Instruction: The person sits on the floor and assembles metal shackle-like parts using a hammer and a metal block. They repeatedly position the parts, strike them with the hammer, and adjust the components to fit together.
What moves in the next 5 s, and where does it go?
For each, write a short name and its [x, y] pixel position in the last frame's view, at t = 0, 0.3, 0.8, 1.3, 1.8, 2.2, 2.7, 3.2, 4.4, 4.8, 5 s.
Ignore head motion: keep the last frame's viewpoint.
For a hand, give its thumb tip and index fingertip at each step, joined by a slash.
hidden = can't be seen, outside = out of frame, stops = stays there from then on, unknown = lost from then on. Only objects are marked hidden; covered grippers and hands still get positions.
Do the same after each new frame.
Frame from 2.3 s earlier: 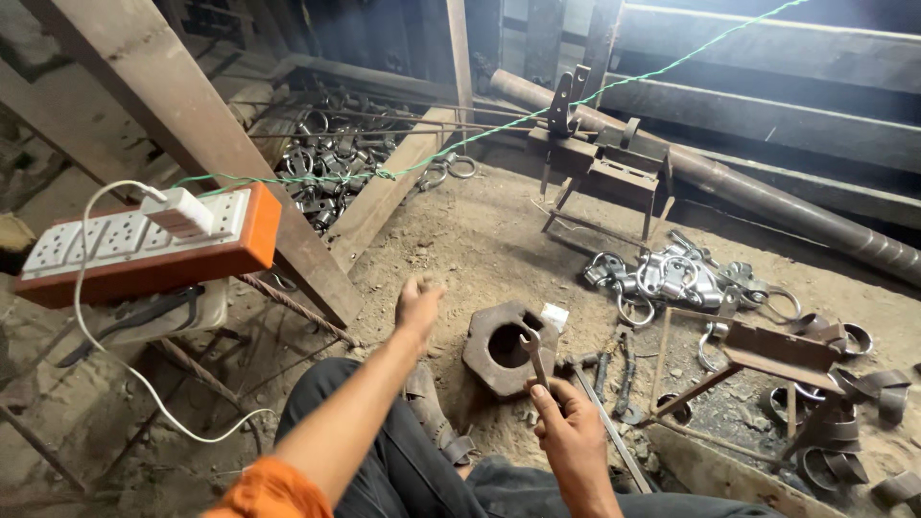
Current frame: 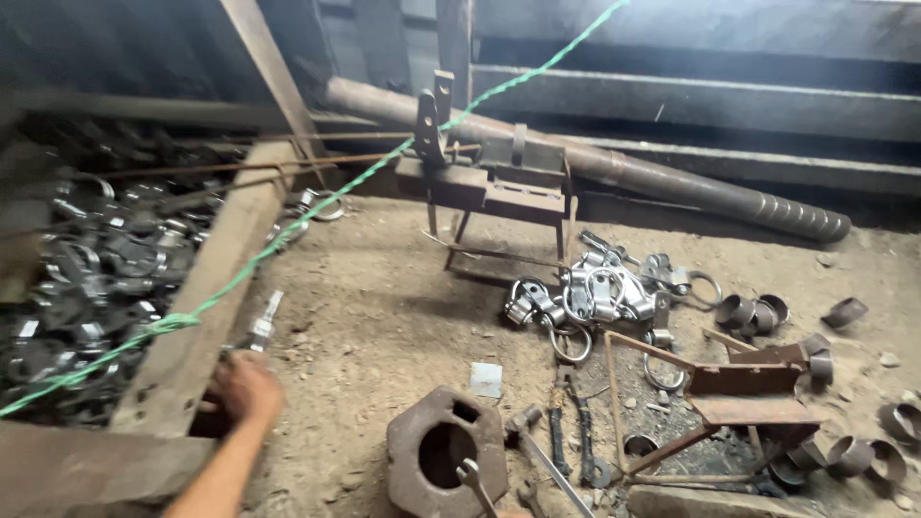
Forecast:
open-end wrench: [481, 494] [474, 473] [492, 496] outside outside outside outside outside outside outside outside
steel shackle with strap link: [259, 334] [345, 429] stops
steel shackle bow: hidden [300, 440] outside outside outside outside outside outside outside outside outside
left hand: [257, 354]/[247, 357] [357, 433]/[344, 422] outside/[451, 496] outside outside outside outside outside outside outside outside
right hand: [476, 507]/[479, 506] [474, 498]/[472, 485] [479, 516]/[477, 502] outside outside outside outside outside outside outside outside

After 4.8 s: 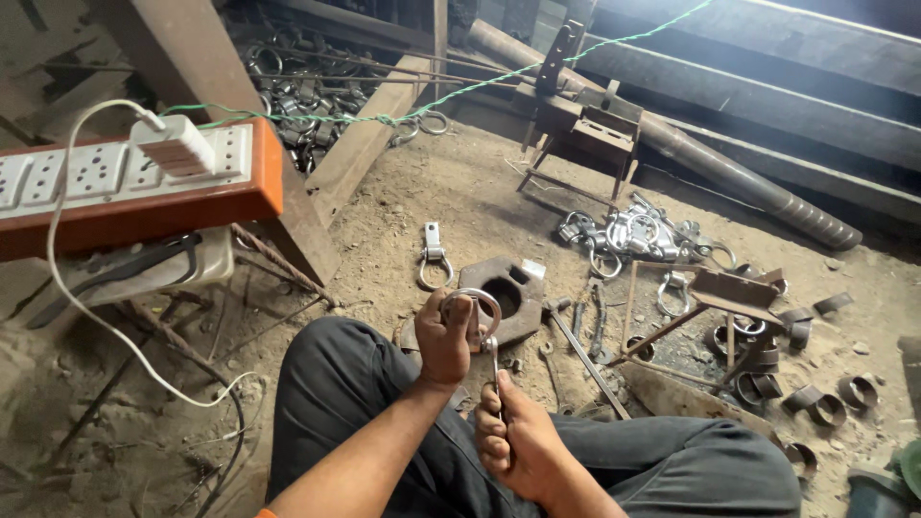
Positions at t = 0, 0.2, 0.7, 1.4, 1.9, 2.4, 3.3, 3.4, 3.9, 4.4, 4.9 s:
open-end wrench: [497, 377] [499, 379] [517, 368] [495, 378] [496, 364] [528, 349] [533, 347] [542, 348] [534, 350] [548, 350] [533, 354]
steel shackle bow: [473, 311] [493, 322] [491, 313] [472, 303] [473, 306] [498, 325] stops
folded steel strap link: [472, 328] [473, 331] [476, 336] [465, 326] [463, 330] [485, 343] stops
small steel nut: [489, 342] [490, 344] [492, 348] [486, 340] [477, 343] [501, 364] stops
left hand: [464, 298]/[465, 313] [496, 317]/[481, 326] [473, 286]/[489, 311] [449, 285]/[458, 309] [447, 287]/[462, 295] [476, 299]/[493, 309] [469, 297]/[482, 317] [471, 299]/[483, 318] [471, 298]/[483, 317] stops
right hand: [505, 373]/[496, 406] [506, 376]/[503, 407] [521, 372]/[528, 385] [501, 371]/[493, 402] [499, 366]/[498, 389] [504, 361]/[503, 367] [501, 364]/[502, 358] stops

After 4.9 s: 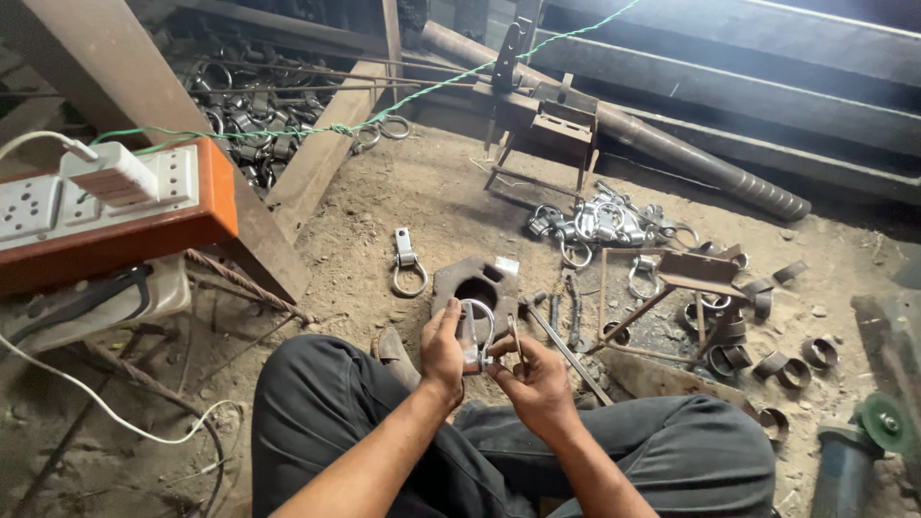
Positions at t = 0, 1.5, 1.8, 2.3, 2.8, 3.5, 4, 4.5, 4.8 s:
open-end wrench: [518, 351] [518, 352] [535, 345] [559, 358] [531, 359] [486, 359] [528, 334] [563, 328] [584, 329]
steel shackle bow: [478, 322] [478, 321] [478, 320] [466, 312] [463, 304] [448, 302] [504, 337] [533, 324] [547, 322]
folded steel strap link: [469, 341] [469, 341] [468, 341] [461, 335] [457, 327] [443, 323] [491, 360] [522, 339] [538, 340]
steel shackle bolt: hidden hidden [484, 361] [476, 349] [469, 340] [458, 336] [476, 348] [497, 360] [513, 349]
left hand: [451, 303]/[470, 313] [451, 301]/[470, 312] [450, 298]/[468, 311] [439, 294]/[459, 310] [437, 289]/[460, 302] [423, 289]/[445, 289] [490, 315]/[505, 325] [503, 333]/[509, 312] [515, 356]/[519, 341]
right hand: [490, 369]/[493, 358] [486, 367]/[490, 357] [503, 359]/[506, 348] [558, 329]/[546, 320] [526, 379]/[519, 378] [499, 381]/[497, 380] [498, 347]/[499, 353] [531, 339]/[533, 336] [551, 335]/[553, 335]

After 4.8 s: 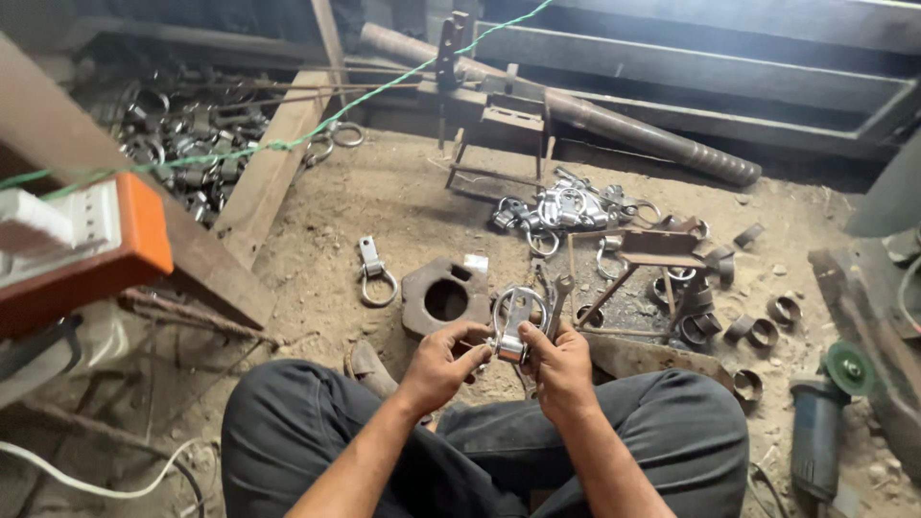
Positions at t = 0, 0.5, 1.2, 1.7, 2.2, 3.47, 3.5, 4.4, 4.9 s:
open-end wrench: [557, 314] [576, 304] [531, 306] [537, 308] [552, 308] [525, 311] [526, 311] [498, 341] [483, 366]
steel shackle bow: [520, 311] [535, 300] [499, 313] [500, 315] [515, 322] [493, 318] [495, 317] [472, 351] [460, 367]
folded steel strap link: [512, 331] [529, 324] [487, 333] [486, 337] [480, 330] [445, 310] [444, 311] [450, 306] [468, 310]
steel shackle bolt: [488, 344] [466, 328] hidden hidden [473, 353] [473, 353] [473, 353] [473, 353] hidden
left hand: [491, 350]/[493, 334] [447, 317]/[442, 328] [488, 337]/[495, 332] [481, 339]/[481, 298] [475, 322]/[482, 324] [425, 296]/[431, 298] [424, 296]/[429, 298] [429, 308]/[428, 297] [447, 316]/[458, 313]
right hand: [525, 324]/[527, 323] [544, 316]/[545, 311] [505, 324]/[504, 322] [516, 323]/[511, 325] [530, 314]/[529, 322] [515, 323]/[503, 328] [517, 323]/[505, 326] [488, 356]/[490, 359] [517, 322]/[527, 306]

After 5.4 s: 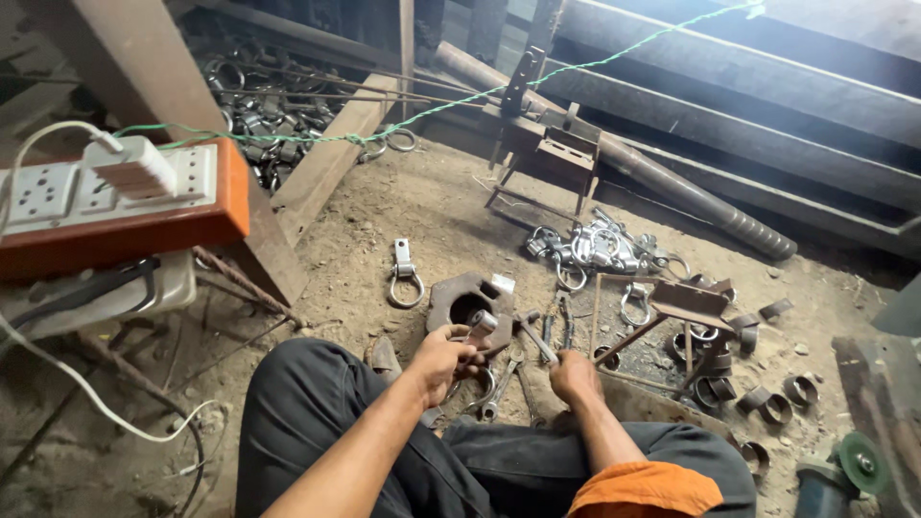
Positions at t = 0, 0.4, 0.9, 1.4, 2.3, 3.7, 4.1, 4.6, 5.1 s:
metal-handled hammer: [548, 353] [557, 302] [506, 340] [507, 333] [514, 341] [559, 378] [558, 371] [561, 353] [574, 349]
folded steel strap link: [478, 329] [460, 333] [459, 328] [459, 327] [459, 324] [533, 353] [528, 349] [533, 354] [499, 316]
left hand: [472, 348]/[472, 330] [445, 342]/[446, 334] [452, 338]/[448, 337] [450, 337]/[448, 336] [462, 334]/[451, 331] [517, 360]/[530, 358] [513, 358]/[526, 351] [519, 355]/[526, 358] [490, 325]/[497, 318]
right hand: [555, 363]/[556, 357] [559, 335]/[548, 335] [518, 371]/[507, 379] [516, 365]/[510, 379] [512, 374]/[511, 386] [579, 344]/[560, 354] [565, 339]/[547, 343] [549, 342]/[545, 346] [578, 345]/[559, 338]

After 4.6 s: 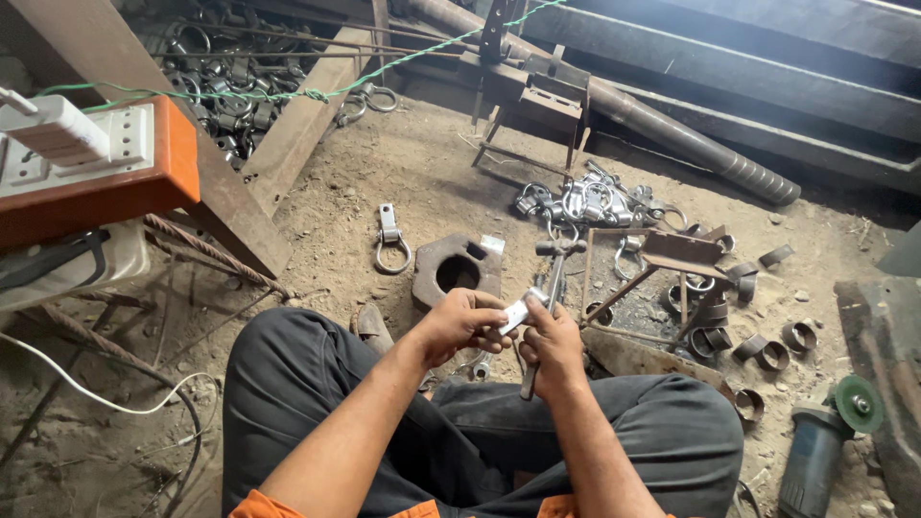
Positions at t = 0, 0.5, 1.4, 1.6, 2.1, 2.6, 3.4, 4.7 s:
metal-handled hammer: [548, 308] [562, 304] [515, 299] [529, 289] [558, 295] [547, 281] [554, 280] [555, 278]
folded steel strap link: [520, 311] [484, 276] [464, 278] [468, 265] [516, 299] [517, 307] [523, 302] [525, 302]
left hand: [505, 313]/[513, 316] [475, 285]/[483, 278] [458, 277]/[469, 266] [459, 273]/[469, 261] [487, 304]/[505, 296] [497, 292]/[499, 307] [509, 318]/[502, 307] [507, 314]/[514, 271]
right hand: [535, 298]/[532, 303] [565, 299]/[547, 294] [538, 329]/[524, 296] [541, 318]/[536, 285] [545, 304]/[555, 274] [534, 304]/[532, 290] [544, 302]/[541, 287] [544, 301]/[543, 284]

